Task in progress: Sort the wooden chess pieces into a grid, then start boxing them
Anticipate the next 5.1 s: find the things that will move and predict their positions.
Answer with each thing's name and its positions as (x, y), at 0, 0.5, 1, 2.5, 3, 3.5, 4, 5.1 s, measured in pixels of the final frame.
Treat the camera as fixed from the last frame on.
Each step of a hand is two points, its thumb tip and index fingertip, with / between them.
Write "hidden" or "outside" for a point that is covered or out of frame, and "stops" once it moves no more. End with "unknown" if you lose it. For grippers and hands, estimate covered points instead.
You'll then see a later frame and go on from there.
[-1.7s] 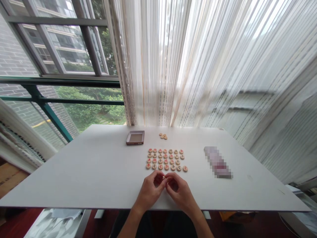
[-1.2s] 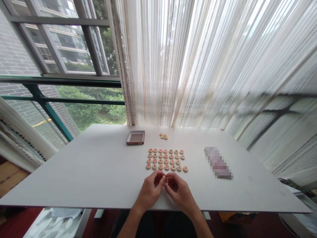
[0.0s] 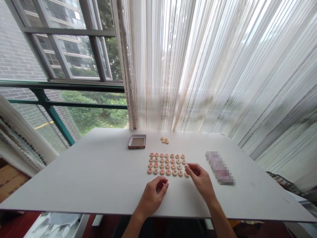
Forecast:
left hand: (168, 184)/(169, 183) (168, 184)/(169, 185) (168, 184)/(169, 185) (166, 176)/(167, 177) (166, 143)/(166, 140) (166, 145)/(168, 141) (167, 145)/(170, 143) (165, 146)/(165, 146)
right hand: (186, 168)/(186, 166) (186, 164)/(187, 167) (187, 164)/(187, 167) (190, 165)/(189, 164) (186, 144)/(186, 146) (185, 145)/(184, 148) (183, 151)/(183, 152) (184, 148)/(183, 152)

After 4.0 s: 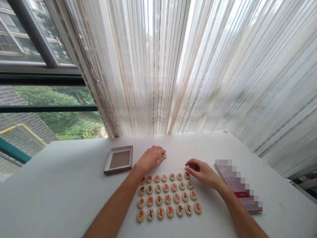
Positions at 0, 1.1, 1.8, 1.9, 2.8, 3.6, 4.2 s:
round wooden chess piece with black character: hidden (159, 156) (172, 162) (176, 163) (180, 166) stops
left hand: (163, 158)/(167, 153) (160, 160)/(160, 159) (173, 164)/(175, 162) (178, 167)/(181, 164) (180, 170)/(180, 164) stops
right hand: (187, 167)/(186, 167) (187, 163)/(186, 166) (185, 168)/(183, 161) (184, 172)/(182, 161) (183, 172)/(180, 166) stops

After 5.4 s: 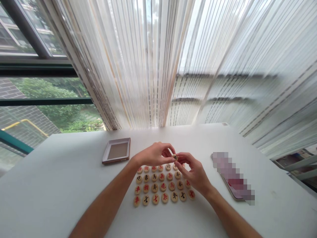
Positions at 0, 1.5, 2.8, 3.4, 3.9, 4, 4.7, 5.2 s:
left hand: (176, 162)/(175, 157) (175, 161)/(177, 158) (176, 165)/(176, 161) (177, 160)/(179, 155) (180, 161)/(180, 155) (180, 161)/(179, 156) (183, 161)/(177, 160) (178, 153)/(181, 159)

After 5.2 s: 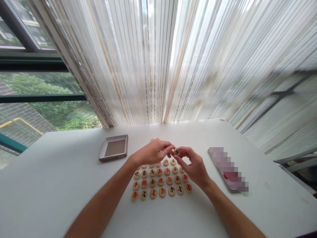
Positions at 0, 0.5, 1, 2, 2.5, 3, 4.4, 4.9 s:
round wooden chess piece with black character: (177, 152) (176, 151) (176, 154) (187, 154) (187, 159) stops
round wooden chess piece with black character: hidden hidden hidden (152, 140) (153, 140) (153, 140) (163, 174) (159, 180)
left hand: (175, 149)/(178, 154) (175, 154)/(177, 152) (174, 156)/(177, 155) (154, 142)/(154, 138) (154, 142)/(154, 139) (154, 141)/(153, 140) (165, 175)/(167, 180) (157, 176)/(157, 191)
right hand: (176, 157)/(177, 150) (177, 156)/(176, 150) (176, 157)/(177, 153) (187, 152)/(185, 152) (187, 156)/(186, 159) (187, 155)/(187, 159) (165, 178)/(161, 172) (162, 185)/(156, 176)

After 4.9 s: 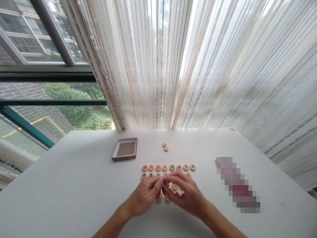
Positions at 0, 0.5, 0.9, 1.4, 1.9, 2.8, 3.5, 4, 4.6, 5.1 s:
left hand: (164, 179)/(163, 194) (165, 184)/(165, 178) (165, 184)/(164, 177) (166, 186)/(166, 176) (164, 186)/(166, 176) (169, 193)/(170, 185) (166, 186)/(167, 177) (166, 183)/(166, 177) (170, 189)/(165, 186) (168, 184)/(166, 184)
right hand: (169, 189)/(163, 179) (168, 187)/(163, 177) (169, 184)/(165, 177) (169, 184)/(165, 175) (170, 183)/(167, 177) (168, 183)/(169, 186) (172, 185)/(167, 178) (171, 186)/(166, 181) (169, 191)/(165, 189) (167, 189)/(166, 186)

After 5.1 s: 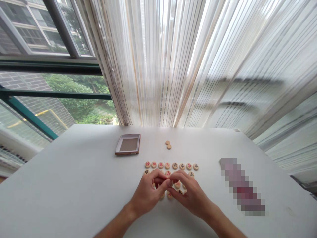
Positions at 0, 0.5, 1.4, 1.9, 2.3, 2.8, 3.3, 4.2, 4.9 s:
left hand: (171, 181)/(169, 182) (168, 178)/(170, 180) (170, 182)/(171, 173) (171, 188)/(172, 183) (172, 189)/(172, 186) (169, 184)/(166, 178) (170, 185)/(169, 176) (173, 186)/(168, 182) (171, 182)/(171, 183)
right hand: (170, 187)/(170, 183) (172, 186)/(172, 182) (175, 181)/(172, 175) (171, 186)/(174, 185) (171, 183)/(174, 186) (177, 178)/(174, 175) (173, 181)/(171, 179) (172, 187)/(168, 183) (170, 186)/(170, 184)

